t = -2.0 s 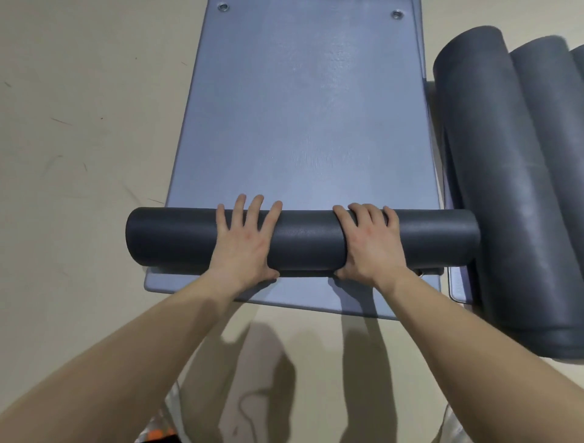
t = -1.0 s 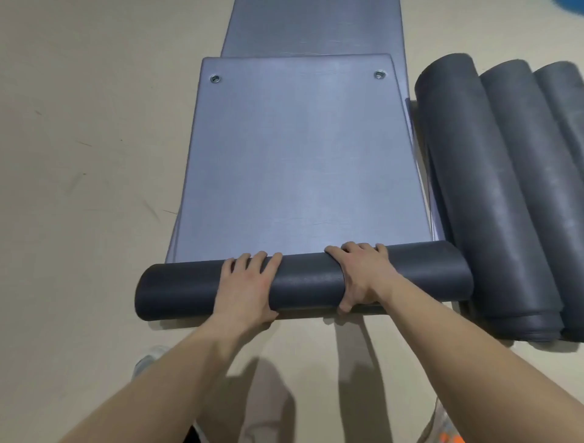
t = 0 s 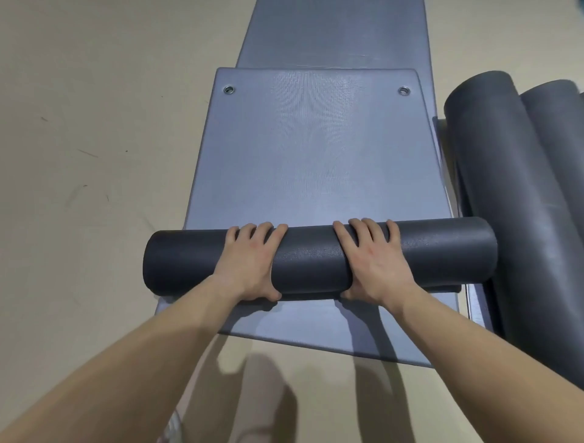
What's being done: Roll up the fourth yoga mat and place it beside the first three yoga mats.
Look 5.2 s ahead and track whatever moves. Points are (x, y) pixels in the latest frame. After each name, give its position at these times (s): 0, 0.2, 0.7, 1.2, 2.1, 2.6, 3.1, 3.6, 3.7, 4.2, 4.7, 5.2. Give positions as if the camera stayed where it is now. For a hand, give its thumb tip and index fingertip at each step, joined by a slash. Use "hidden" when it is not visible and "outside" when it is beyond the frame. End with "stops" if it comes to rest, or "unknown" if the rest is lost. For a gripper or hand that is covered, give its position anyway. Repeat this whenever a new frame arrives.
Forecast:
dark grey yoga mat: (315, 247) (314, 262) (313, 309) (310, 282) (311, 303) (312, 285) (313, 256) (311, 326) (312, 323) (313, 277) (310, 245) (332, 314)
left hand: (284, 295)/(283, 224) (282, 312)/(284, 240) (278, 373)/(279, 287) (286, 329)/(283, 257) (291, 336)/(270, 278) (296, 343)/(273, 258) (288, 303)/(282, 233) (270, 377)/(280, 296) (273, 363)/(278, 291) (297, 294)/(272, 233) (282, 274)/(271, 212) (308, 362)/(280, 310)
right hand: (339, 298)/(339, 223) (342, 309)/(335, 237) (346, 364)/(334, 283) (335, 327)/(328, 255) (329, 349)/(325, 273) (339, 321)/(343, 237) (347, 300)/(345, 229) (344, 384)/(347, 289) (346, 380)/(348, 288) (352, 332)/(356, 243) (346, 285)/(337, 209) (378, 336)/(382, 249)

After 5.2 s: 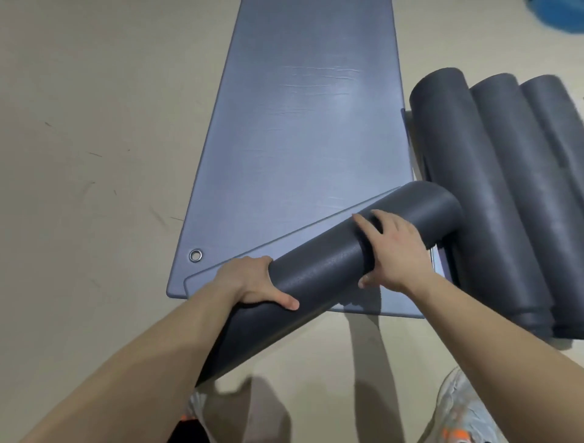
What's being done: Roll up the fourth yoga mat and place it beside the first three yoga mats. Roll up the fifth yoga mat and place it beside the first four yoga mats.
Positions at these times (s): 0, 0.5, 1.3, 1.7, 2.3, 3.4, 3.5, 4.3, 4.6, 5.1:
dark grey yoga mat: (319, 272) (329, 299) (424, 218) (433, 205) (449, 199) (486, 196) stops
grey yoga mat with gym logo: (308, 111) (308, 111) (308, 111) (308, 111) (308, 111) (308, 111) (308, 111) (318, 145) (315, 171) (311, 227)
left hand: (301, 307)/(277, 275) (319, 321)/(293, 298) (433, 220)/(414, 241) (434, 206)/(419, 238) (451, 189)/(427, 219) (260, 309)/(263, 274) (254, 304)/(259, 276) (239, 311)/(242, 306) (241, 294)/(246, 289) (258, 257)/(249, 259)
right hand: (357, 287)/(357, 218) (364, 271)/(411, 252) (434, 212)/(452, 204) (441, 206)/(456, 189) (438, 204)/(477, 176) (350, 311)/(353, 281) (357, 308)/(360, 281) (381, 268)/(385, 282) (389, 312)/(390, 303) (344, 311)/(359, 269)

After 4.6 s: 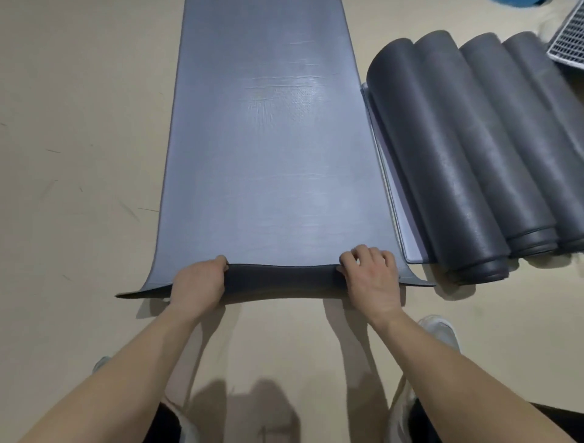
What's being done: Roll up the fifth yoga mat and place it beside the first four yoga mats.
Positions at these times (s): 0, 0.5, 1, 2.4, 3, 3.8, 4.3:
grey yoga mat with gym logo: (272, 151) (277, 207) (281, 236) (284, 262) (284, 249) (284, 255) (284, 259)
left hand: (213, 274)/(218, 270) (228, 240)/(219, 242) (253, 296)/(228, 282) (247, 304)/(253, 274) (258, 286)/(253, 247) (254, 301)/(257, 257) (261, 301)/(252, 257)
right hand: (352, 277)/(352, 269) (314, 282)/(326, 243) (316, 287)/(333, 274) (321, 305)/(320, 267) (326, 281)/(319, 243) (322, 291)/(312, 248) (321, 296)/(312, 249)

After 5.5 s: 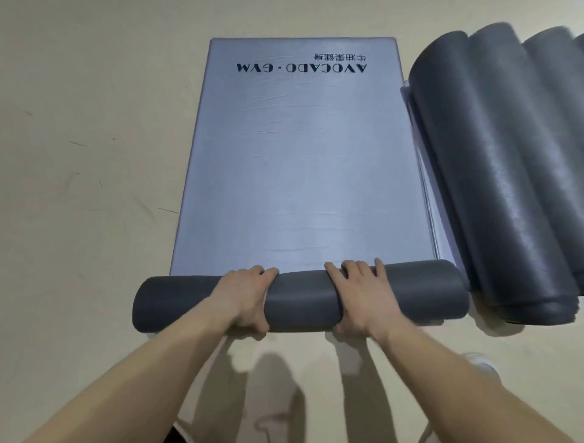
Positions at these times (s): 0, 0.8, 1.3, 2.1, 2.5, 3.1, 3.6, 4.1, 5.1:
grey yoga mat with gym logo: (303, 279) (300, 236) (298, 225) (302, 247) (300, 226) (304, 272) (300, 238) (302, 269) (301, 278)
left hand: (263, 334)/(273, 281) (280, 270)/(256, 221) (272, 274)/(268, 216) (277, 264)/(259, 229) (264, 269)/(254, 208) (269, 322)/(264, 249) (274, 279)/(269, 218) (269, 300)/(271, 251) (270, 316)/(270, 257)
right hand: (339, 327)/(331, 266) (315, 269)/(317, 222) (321, 265)/(319, 213) (322, 291)/(328, 230) (318, 255)/(318, 212) (343, 319)/(329, 254) (324, 275)/(319, 217) (320, 314)/(326, 244) (327, 311)/(315, 243)

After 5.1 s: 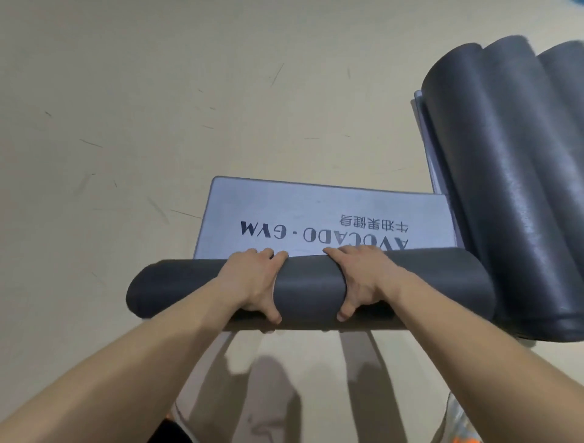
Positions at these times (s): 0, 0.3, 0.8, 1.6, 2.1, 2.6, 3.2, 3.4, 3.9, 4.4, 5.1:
grey yoga mat with gym logo: (310, 285) (314, 273) (312, 235) (309, 268) (306, 253) (306, 267) (313, 270) (316, 273) (315, 276) (317, 278) (366, 299)
left hand: (279, 321)/(280, 263) (286, 312)/(290, 239) (287, 276)/(283, 202) (284, 314)/(283, 236) (275, 264)/(251, 220) (192, 256)/(118, 265) (203, 256)/(157, 269) (195, 265)/(154, 273) (185, 268)/(166, 286) (304, 278)/(281, 241) (330, 290)/(309, 272)
right hand: (337, 319)/(325, 250) (339, 312)/(328, 238) (329, 264)/(326, 195) (331, 305)/(320, 229) (396, 225)/(415, 210) (413, 243)/(483, 234) (413, 253)/(487, 258) (428, 249)/(485, 260) (425, 259)/(486, 262) (404, 249)/(422, 284) (341, 274)/(397, 241)

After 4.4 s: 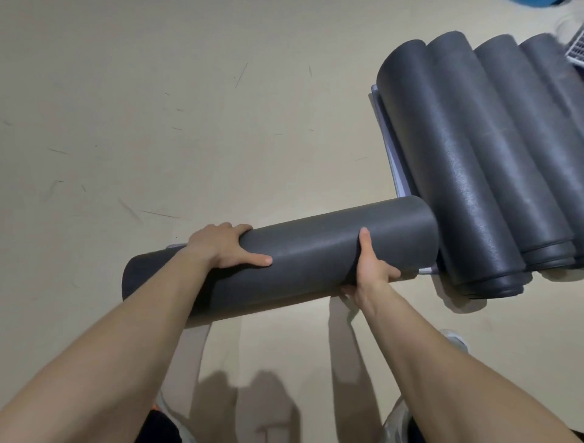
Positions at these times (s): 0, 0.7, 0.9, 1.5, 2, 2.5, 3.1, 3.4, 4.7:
grey yoga mat with gym logo: (287, 260) (333, 276) (330, 275) (335, 272) (322, 270) (305, 249) (313, 112) (347, 85) hidden
left hand: (273, 259)/(253, 230) (302, 272)/(282, 258) (288, 268)/(283, 272) (291, 278)/(290, 277) (298, 236)/(294, 257) (299, 237)/(280, 228) (309, 70)/(279, 68) (339, 71)/(317, 71) unknown
right hand: (362, 226)/(383, 259) (307, 254)/(358, 221) (296, 267)/(354, 217) (317, 245)/(358, 197) (310, 242)/(334, 206) (303, 239)/(320, 225) (324, 63)/(345, 71) (352, 64)/(364, 72) unknown

